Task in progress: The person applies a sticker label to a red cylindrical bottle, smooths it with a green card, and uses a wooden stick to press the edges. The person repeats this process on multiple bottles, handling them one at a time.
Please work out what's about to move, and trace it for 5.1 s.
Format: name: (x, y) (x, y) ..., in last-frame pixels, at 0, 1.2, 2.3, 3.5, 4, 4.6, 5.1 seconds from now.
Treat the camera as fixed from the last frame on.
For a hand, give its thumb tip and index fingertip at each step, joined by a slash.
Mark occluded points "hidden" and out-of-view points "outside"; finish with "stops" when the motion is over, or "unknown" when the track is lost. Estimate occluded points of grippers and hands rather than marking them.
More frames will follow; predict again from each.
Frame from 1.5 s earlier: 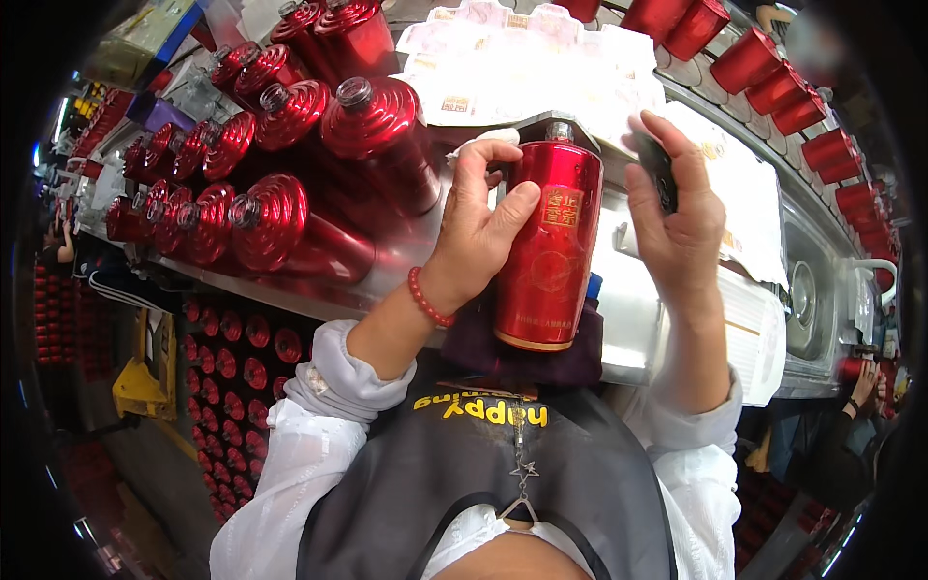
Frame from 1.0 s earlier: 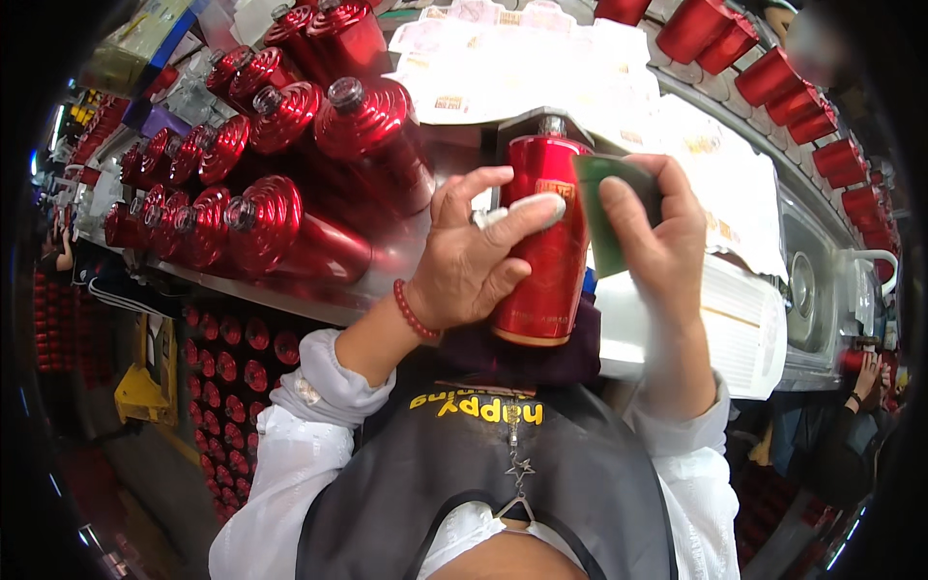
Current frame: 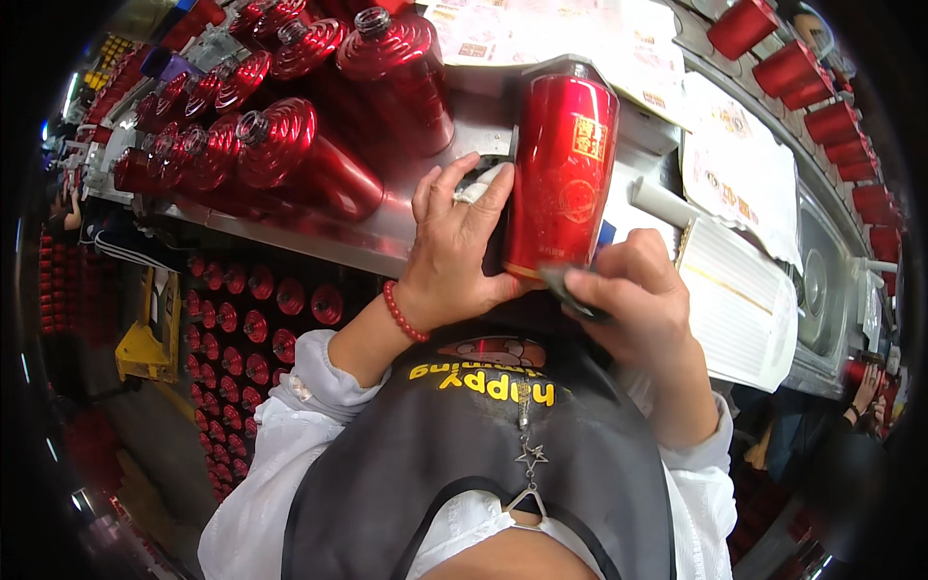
green smoothing card: (571, 291) (626, 210) (636, 214) (633, 216) (630, 217) (618, 219) (619, 221)
left hand: (540, 279)/(510, 160) (526, 188)/(531, 154) (503, 217)/(528, 143) (534, 197)/(525, 189) (541, 211)/(536, 199) (503, 206)/(546, 185) (496, 205)/(514, 192)
right hand: (579, 306)/(573, 281) (611, 203)/(625, 196) (626, 196)/(636, 194) (621, 200)/(636, 194) (617, 205)/(632, 193) (607, 199)/(618, 180) (606, 202)/(619, 184)

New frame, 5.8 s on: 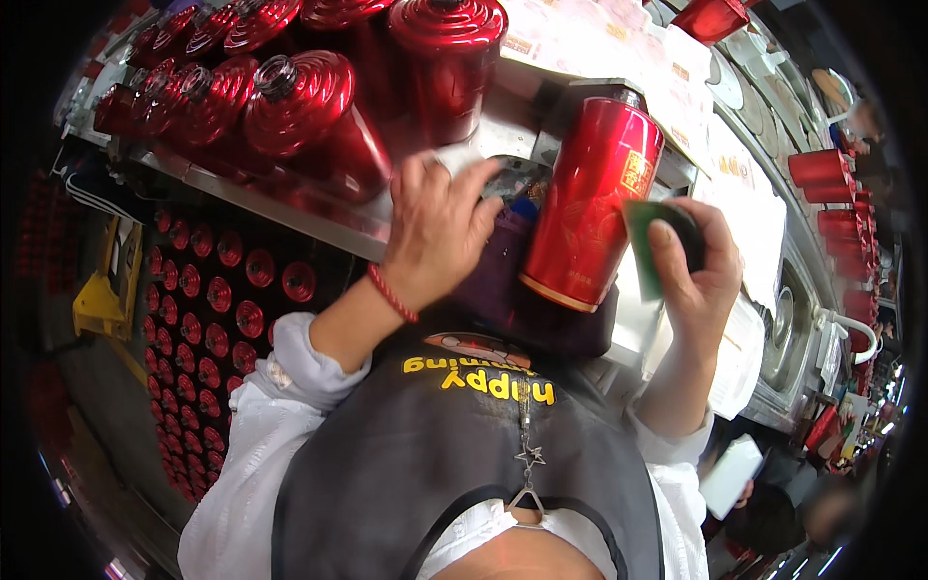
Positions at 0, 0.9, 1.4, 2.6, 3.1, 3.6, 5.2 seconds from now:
red bottle with gold label: (592, 200) (592, 200) (592, 200) (592, 200) (583, 195) (580, 194) (574, 192)
green smoothing card: (660, 244) (606, 328) (648, 300) (626, 234) (662, 146) (609, 281) (602, 282)
dark green worn scraper card: (516, 178) (494, 155) (479, 147) (465, 174) (403, 207) stops
left hand: (492, 204)/(488, 161) (506, 182)/(485, 134) (497, 164)/(478, 123) (476, 166)/(472, 153) (543, 301)/(530, 172) (536, 300)/(521, 169) (541, 290)/(523, 174)
right hand: (651, 224)/(666, 207) (590, 328)/(609, 310) (643, 296)/(648, 291) (635, 216)/(638, 194) (654, 147)/(665, 120) (597, 300)/(606, 272) (598, 292)/(622, 272)

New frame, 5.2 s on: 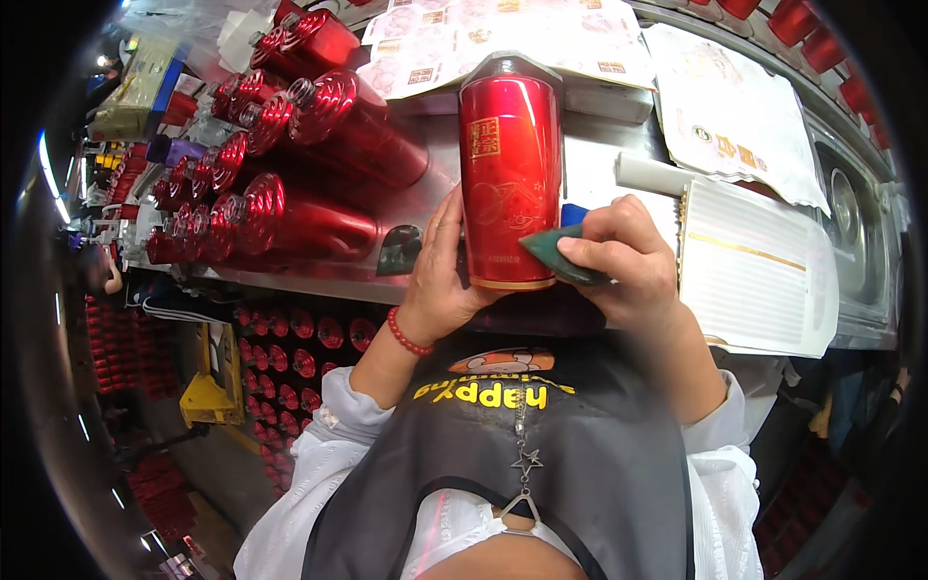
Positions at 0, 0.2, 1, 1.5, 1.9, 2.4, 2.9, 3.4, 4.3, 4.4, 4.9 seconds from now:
green smoothing card: (560, 252) (605, 233) (608, 238) (531, 236) (525, 271) (560, 163) (611, 171) (560, 238) (592, 221) stops
left hand: (520, 282)/(467, 183) (516, 291)/(461, 184) (525, 272)/(550, 238) (511, 315)/(485, 243) (514, 280)/(458, 189) (534, 282)/(466, 176) (533, 280)/(465, 173) (530, 287)/(467, 177) (496, 199)/(474, 170) (490, 195)/(471, 169) (490, 192)/(471, 163)
right hand: (568, 264)/(568, 234) (588, 240)/(596, 223) (603, 225)/(603, 220) (553, 254)/(549, 240) (535, 254)/(525, 237) (546, 189)/(541, 167) (580, 223)/(567, 182) (581, 251)/(556, 229) (576, 232)/(582, 202) stops

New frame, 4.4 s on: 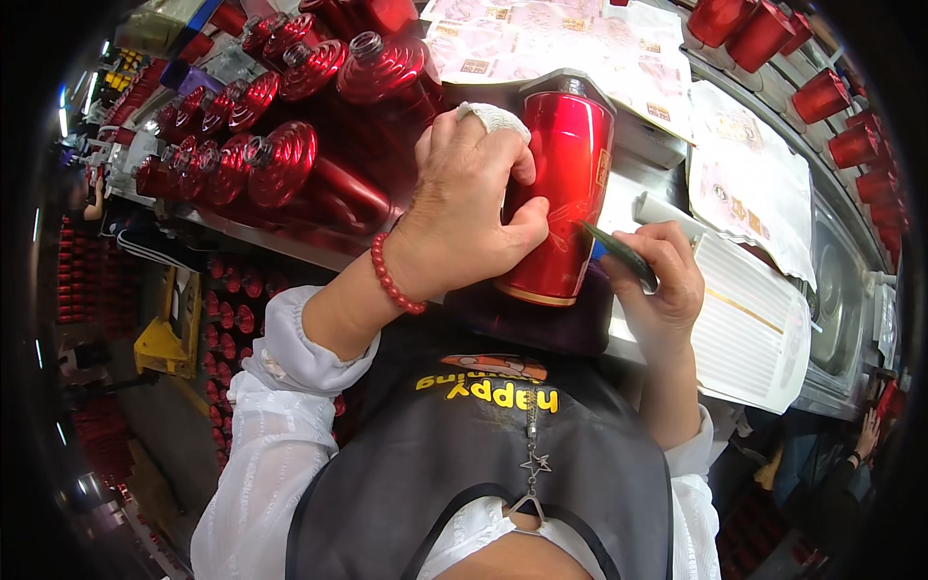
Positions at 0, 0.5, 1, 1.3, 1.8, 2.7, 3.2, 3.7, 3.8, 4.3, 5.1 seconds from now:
green smoothing card: (619, 252) (621, 252) (621, 251) (620, 250) (623, 250) (623, 253) (627, 255) (645, 236) hidden hidden hidden
left hand: (529, 205)/(519, 175) (529, 202)/(521, 170) (531, 203)/(521, 168) (528, 203)/(519, 166) (529, 208)/(520, 164) (528, 215)/(513, 152) (529, 219)/(510, 146) (538, 223)/(520, 139) (538, 222)/(519, 139) (544, 228)/(527, 141) unknown

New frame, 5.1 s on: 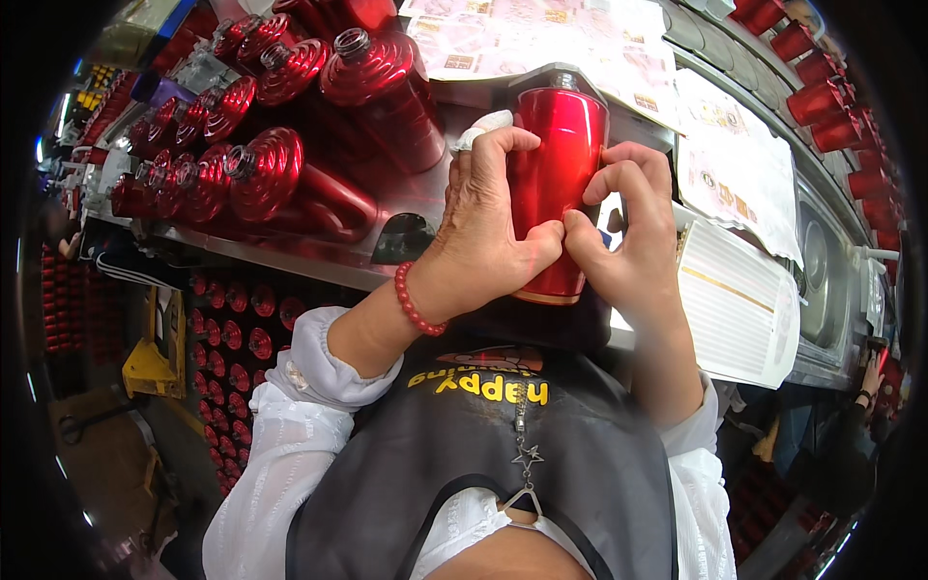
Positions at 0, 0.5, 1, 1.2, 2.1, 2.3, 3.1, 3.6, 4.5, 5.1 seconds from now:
red bottle with gold label: (557, 190) (558, 191) (555, 191) (553, 190) (555, 188) (555, 189) (558, 187) (550, 188) (520, 209) (519, 204)
green smoothing card: hidden hidden (626, 259) (614, 262) (613, 249) (614, 248) (569, 284) (707, 211) hidden hidden
right hand: (583, 216)/(598, 200) (596, 206)/(602, 186) (619, 244)/(622, 227) (613, 248)/(616, 227) (611, 227)/(615, 223) (611, 226)/(616, 220) (577, 248)/(573, 223) (703, 204)/(696, 177) (697, 115)/(692, 102) (705, 114)/(710, 107)

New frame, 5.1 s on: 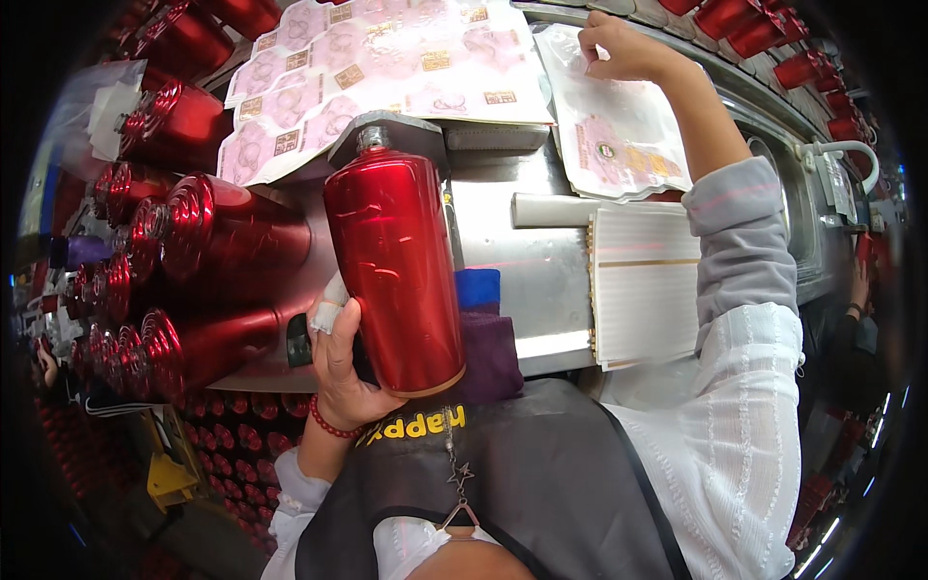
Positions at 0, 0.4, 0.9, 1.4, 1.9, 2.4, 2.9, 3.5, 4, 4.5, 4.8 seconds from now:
pink and gold sticker label: hidden (643, 60) (622, 165) (367, 242) (299, 294) (305, 276) (308, 273) (320, 271) (602, 184) (638, 106) (648, 95)
stack of white label backing sheets: (616, 116) (616, 116) (616, 116) (631, 108) (637, 109) (650, 100) (652, 91) (632, 104) (634, 116) stops
left hand: (427, 377)/(354, 296) (432, 348)/(378, 227) (627, 137)/(635, 107) (322, 278)/(338, 207) (275, 323)/(276, 254) (283, 310)/(286, 255) (293, 314)/(300, 260) (296, 304)/(311, 244) (580, 193)/(582, 177) (411, 389)/(333, 307) (447, 356)/(349, 265)
right hand: (591, 66)/(595, 55) (657, 37)/(671, 29) (751, 113)/(747, 114) (726, 152)/(726, 169) (742, 160)/(738, 169) (759, 147)/(754, 153) (769, 134)/(767, 143) (738, 161)/(736, 170) (636, 186)/(624, 151) (655, 83)/(662, 82) (664, 69)/(675, 66)

